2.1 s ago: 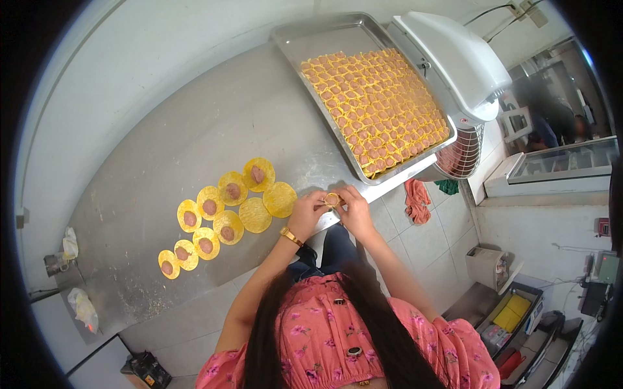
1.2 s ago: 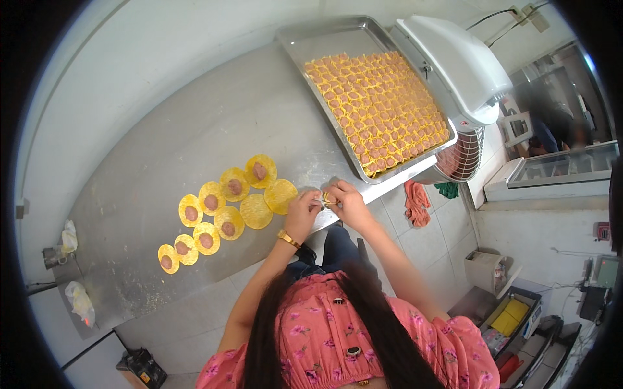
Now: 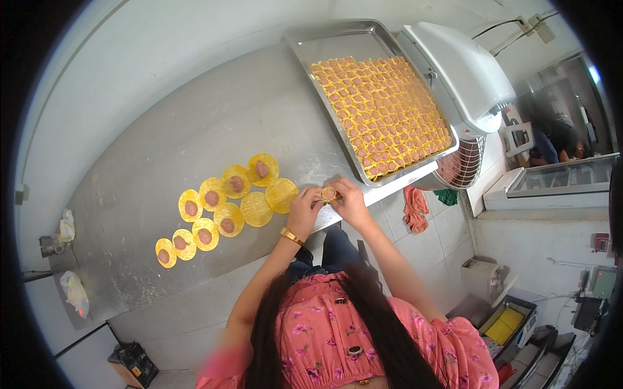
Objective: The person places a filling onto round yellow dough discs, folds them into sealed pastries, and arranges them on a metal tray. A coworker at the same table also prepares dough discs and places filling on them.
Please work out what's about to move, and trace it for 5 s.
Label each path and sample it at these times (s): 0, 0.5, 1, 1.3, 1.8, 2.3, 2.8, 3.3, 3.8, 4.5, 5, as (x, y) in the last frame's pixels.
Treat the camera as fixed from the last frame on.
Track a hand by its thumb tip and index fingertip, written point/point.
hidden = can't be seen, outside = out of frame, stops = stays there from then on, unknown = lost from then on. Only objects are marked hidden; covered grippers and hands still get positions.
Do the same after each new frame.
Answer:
yellow wrapper dumpling with meat filling: (329, 194) (327, 193) (326, 192) (327, 188) (363, 52) (347, 67) (346, 66) (345, 65) (349, 63) (357, 60) (357, 60)
left hand: (323, 202)/(320, 191) (320, 204)/(319, 192) (319, 200)/(319, 189) (315, 201)/(316, 192) (278, 242)/(276, 234) (296, 268)/(293, 261) (301, 266)/(297, 260) (298, 276)/(294, 271) (220, 282)/(215, 282) (166, 266)/(164, 270) (155, 261)/(157, 259)
right hand: (333, 200)/(328, 186) (333, 198)/(327, 182) (332, 195)/(328, 184) (330, 193)/(327, 181) (362, 58)/(357, 49) (353, 68)/(343, 68) (348, 69)/(339, 65) (343, 63)/(339, 64) (369, 49)/(360, 39) (406, 168)/(401, 153) (369, 177)/(357, 165)

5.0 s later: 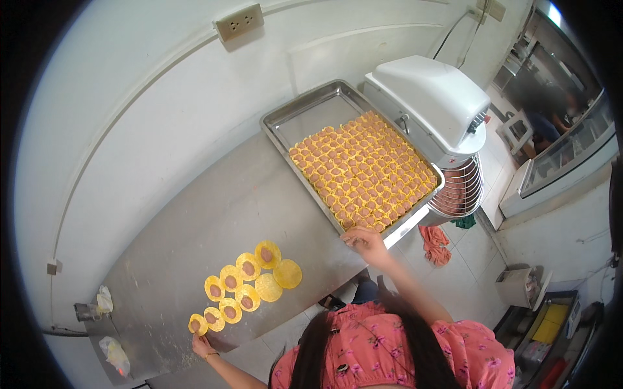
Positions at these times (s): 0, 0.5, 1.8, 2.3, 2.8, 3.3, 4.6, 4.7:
yellow wrapper dumpling with meat filling: (198, 325) (209, 309) (319, 268) stops
left hand: (192, 332)/(194, 330) (202, 319)/(202, 307) (302, 271)/(305, 265) (301, 269)/(306, 264) (301, 267)/(306, 264) (300, 268)/(305, 264) (310, 267)/(309, 263) (310, 267)/(309, 264)
right hand: (358, 243)/(344, 236) (322, 260)/(310, 254) (327, 265)/(323, 266) unknown

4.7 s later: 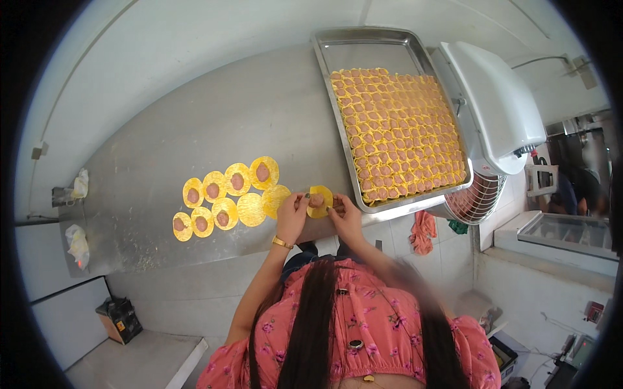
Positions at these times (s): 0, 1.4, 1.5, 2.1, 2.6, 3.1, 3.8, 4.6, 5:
yellow wrapper dumpling with meat filling: (317, 201) (318, 192) (318, 194) (323, 205) (325, 210) (325, 210) (326, 210) (331, 205) (328, 205)
left hand: (304, 200)/(303, 196) (307, 200)/(306, 194) (306, 203)/(304, 193) (316, 214)/(314, 204) (321, 217)/(318, 206) (320, 219)/(319, 206) (323, 216)/(320, 205) (324, 212)/(321, 200) (324, 211)/(323, 201)

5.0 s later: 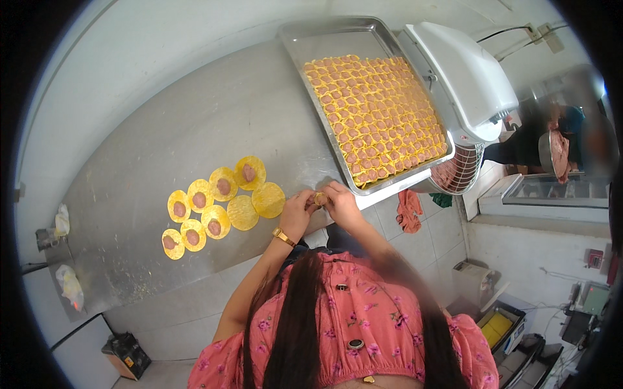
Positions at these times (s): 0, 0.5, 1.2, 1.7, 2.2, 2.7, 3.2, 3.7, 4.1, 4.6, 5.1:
yellow wrapper dumpling with meat filling: (319, 198) (319, 196) (319, 197) (318, 194) (316, 193) (316, 194) (373, 82) (355, 58) (352, 65) stops
left hand: (316, 206)/(313, 195) (313, 206)/(310, 194) (313, 205)/(311, 193) (312, 203)/(309, 191) (309, 200)/(308, 188) (197, 199)/(193, 195) (169, 220)/(166, 219) (168, 231)/(165, 230) (165, 233)/(165, 233) (163, 229)/(162, 229) (152, 221)/(156, 216)
right hand: (329, 203)/(321, 191) (330, 201)/(321, 187) (328, 200)/(319, 188) (328, 198)/(318, 187) (322, 196)/(317, 186) (321, 199)/(312, 188) (377, 83)/(373, 74) (359, 61)/(352, 56) (358, 69)/(349, 63) (355, 66)/(348, 64) (356, 64)/(347, 63)

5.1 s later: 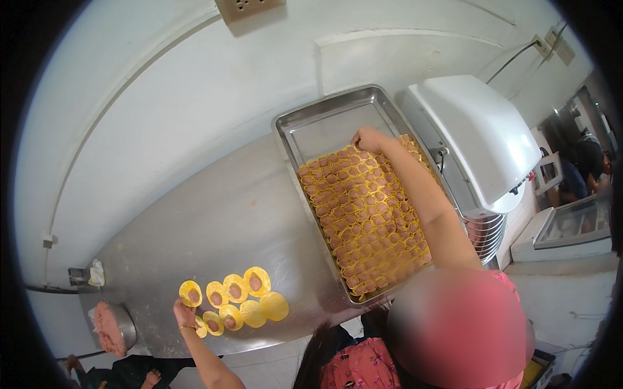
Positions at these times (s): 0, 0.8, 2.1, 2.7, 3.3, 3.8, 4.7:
yellow wrapper dumpling with meat filling: (191, 294) (297, 301) (322, 309) (323, 309) (321, 313) (321, 313) (325, 309)
left hand: (180, 298)/(184, 294) (286, 289)/(296, 282) (318, 306)/(318, 303) (317, 309)/(314, 305) (321, 313)/(319, 301) stops
right hand: (360, 146)/(352, 145) (317, 281)/(310, 282) (338, 310)/(338, 301) (337, 308)/(335, 296) (336, 311)/(330, 303) stops

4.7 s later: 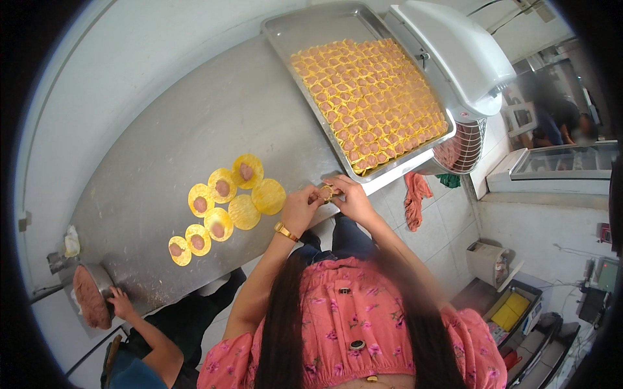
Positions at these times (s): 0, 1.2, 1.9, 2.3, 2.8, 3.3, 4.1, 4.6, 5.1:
yellow wrapper dumpling with meat filling: (326, 193) (321, 188) (318, 194) (320, 194) (319, 193) (335, 137) (345, 47) stops
yellow wrapper dumpling with meat filling: (179, 251) (179, 251) (179, 251) (179, 251) (179, 251) (180, 250) (179, 271) (179, 273) (180, 279)
left hand: (319, 203)/(317, 191) (317, 199)/(313, 186) (314, 202)/(310, 190) (316, 202)/(311, 192) (239, 224)/(233, 219) (185, 265)/(183, 268) (174, 283)/(178, 279) (176, 285)/(179, 279) (178, 291)/(177, 282)
right hand: (333, 199)/(327, 185) (330, 192)/(324, 183) (327, 198)/(319, 187) (329, 198)/(319, 186) (329, 200)/(314, 186) (341, 143)/(334, 130) (351, 48)/(344, 45) (355, 55)/(345, 50) (353, 47)/(341, 44)

